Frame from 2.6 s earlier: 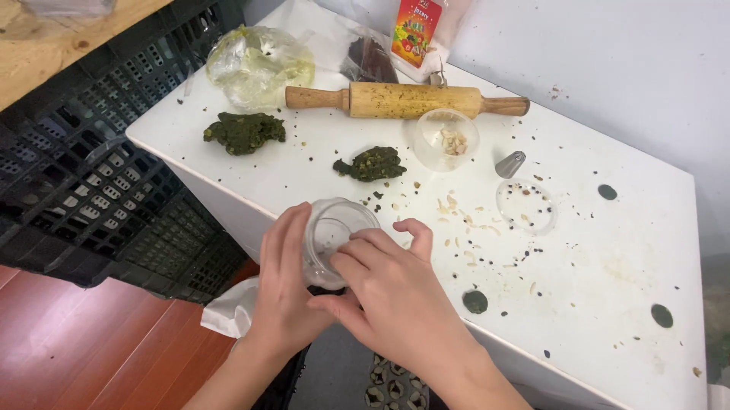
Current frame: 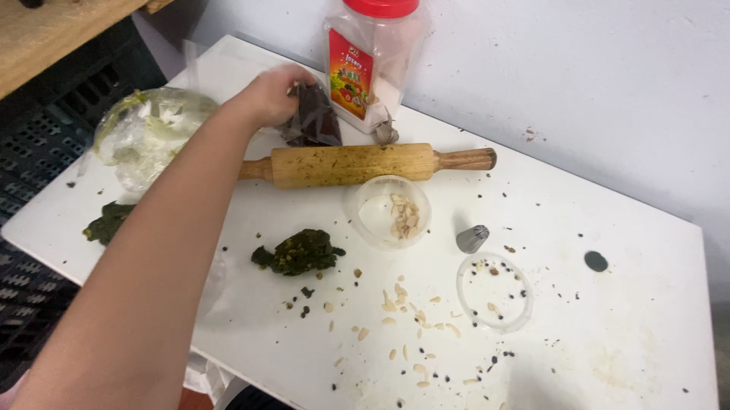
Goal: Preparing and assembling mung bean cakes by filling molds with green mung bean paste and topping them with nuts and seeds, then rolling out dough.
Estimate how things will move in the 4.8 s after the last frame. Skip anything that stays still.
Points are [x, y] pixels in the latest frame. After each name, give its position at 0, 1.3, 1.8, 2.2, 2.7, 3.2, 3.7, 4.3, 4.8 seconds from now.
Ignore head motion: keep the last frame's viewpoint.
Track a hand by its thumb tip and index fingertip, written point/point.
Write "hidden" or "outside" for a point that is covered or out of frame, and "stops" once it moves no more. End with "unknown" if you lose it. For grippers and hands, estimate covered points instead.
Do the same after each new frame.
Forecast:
clear bag of dark chips: [310, 116] [301, 109] [295, 94] stops
left hand: [296, 104]/[313, 84] [256, 69]/[247, 58] [261, 19]/[268, 39] [566, 256]/[539, 279] [552, 277]/[535, 271] [559, 263]/[546, 259] [531, 274]/[534, 274] [501, 276]/[516, 273] [531, 319]/[536, 316]

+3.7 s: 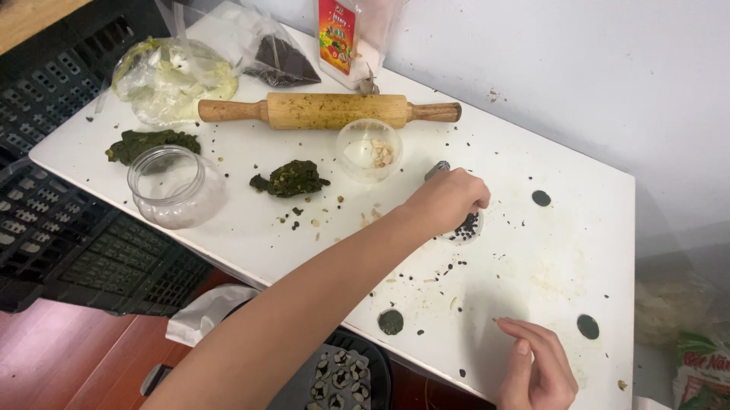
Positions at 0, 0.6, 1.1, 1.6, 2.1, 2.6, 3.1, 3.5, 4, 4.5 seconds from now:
left hand: [474, 206]/[477, 206] [453, 213]/[465, 210] [467, 232]/[470, 230] [404, 322]/[414, 319] [400, 326]/[413, 321] [401, 323]/[417, 320] [401, 310]/[415, 302] [481, 203]/[484, 204] [430, 223]/[445, 211] [386, 340]/[380, 304]
right hand: [521, 335]/[507, 324] [515, 328]/[510, 315] [522, 330]/[512, 316] [518, 326]/[508, 317] [523, 324]/[511, 317] [525, 327]/[515, 316] [523, 323]/[512, 318] [522, 321]/[511, 312] [463, 312]/[472, 290] [447, 310]/[452, 301]

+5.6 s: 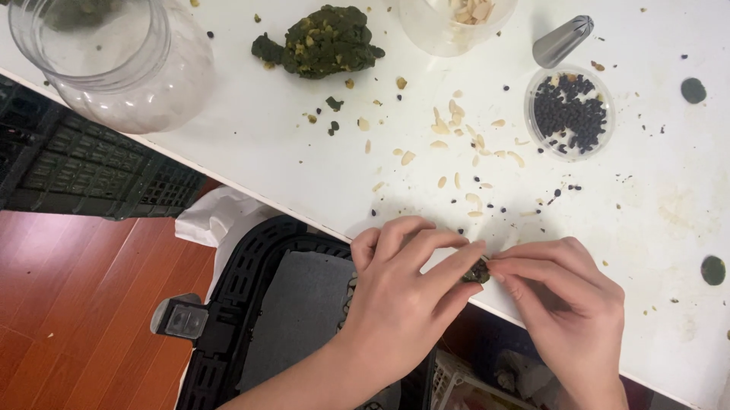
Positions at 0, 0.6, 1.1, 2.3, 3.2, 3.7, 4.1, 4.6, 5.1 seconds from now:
left hand: [475, 294]/[475, 256] [470, 294]/[478, 261] [466, 312]/[472, 258] [450, 320]/[456, 291] [419, 254]/[439, 224] [429, 129]/[442, 119] [448, 304]/[458, 297] stops
right hand: [501, 276]/[498, 257] [505, 276]/[500, 257] [449, 139]/[447, 109] [503, 289]/[511, 279] [538, 298]/[534, 276] [564, 283]/[567, 264] [550, 282]/[551, 263] [552, 289]/[550, 268] [546, 292]/[549, 269]

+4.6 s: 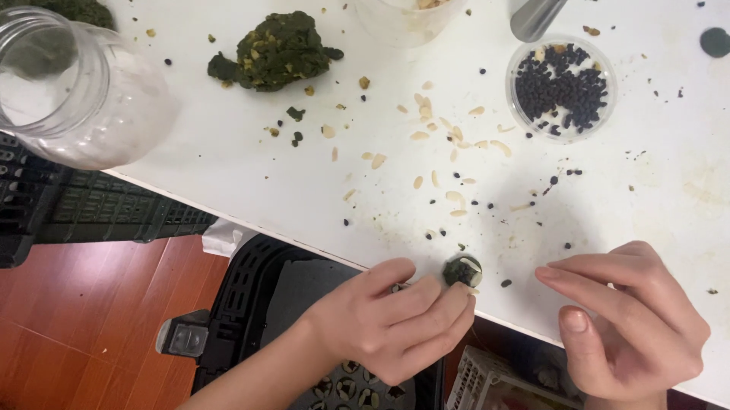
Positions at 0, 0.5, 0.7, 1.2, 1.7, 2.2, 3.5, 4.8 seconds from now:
left hand: [442, 306]/[459, 300] [440, 311]/[457, 303] [433, 310]/[455, 302] [438, 311]/[461, 298] [414, 120]/[429, 109] [442, 216]/[439, 222] [422, 202]/[426, 202] [435, 296]/[450, 291]
right hand: [560, 290]/[558, 265] [554, 293]/[558, 266] [557, 291]/[557, 267] [567, 288]/[564, 262] [566, 273]/[563, 248] [566, 270]/[563, 247] [554, 274]/[545, 246] [549, 273]/[540, 249]

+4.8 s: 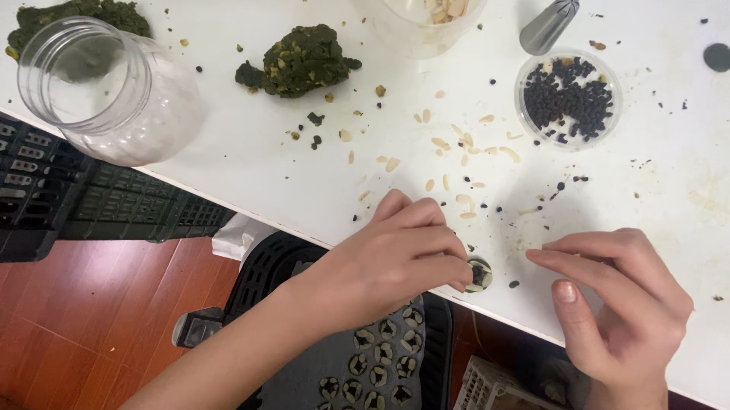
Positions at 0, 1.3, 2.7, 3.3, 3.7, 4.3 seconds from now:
small green dough disc: [477, 274] [482, 279] [349, 350] [345, 350] hidden hidden
left hand: [444, 291]/[459, 286] [408, 358]/[406, 322] [340, 334]/[357, 341] [347, 333]/[346, 344] [348, 339]/[338, 348] [342, 355]/[334, 352]
right hand: [556, 272]/[547, 249] [478, 303]/[500, 264] [481, 409]/[494, 401] outside outside outside

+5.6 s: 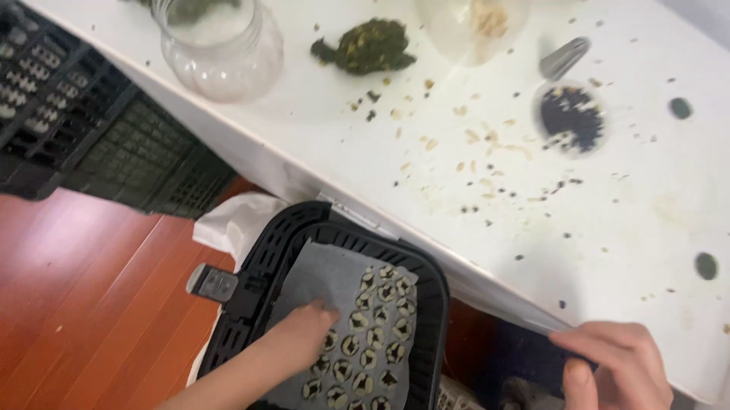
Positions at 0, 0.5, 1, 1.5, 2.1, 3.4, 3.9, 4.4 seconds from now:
clear plastic jar: [220, 43] [220, 43] [220, 43] [220, 43] [220, 43] [295, 94] [234, 56] [238, 27]
small green dough disc: [706, 265] [706, 265] [693, 271] [502, 239] [420, 203] stops
left hand: [311, 336]/[333, 317] [323, 314]/[340, 283] [301, 281]/[312, 246] [333, 268]/[347, 247] [298, 262]/[306, 236] [326, 142]/[223, 20] [288, 93]/outside [316, 134]/[174, 20]
right hand: [574, 348]/[567, 334] [710, 252]/outside [695, 268]/[711, 270] [512, 242]/[519, 229] [455, 214]/[454, 189] [282, 157]/[274, 91] [409, 261]/[423, 211] [417, 247]/[428, 202]

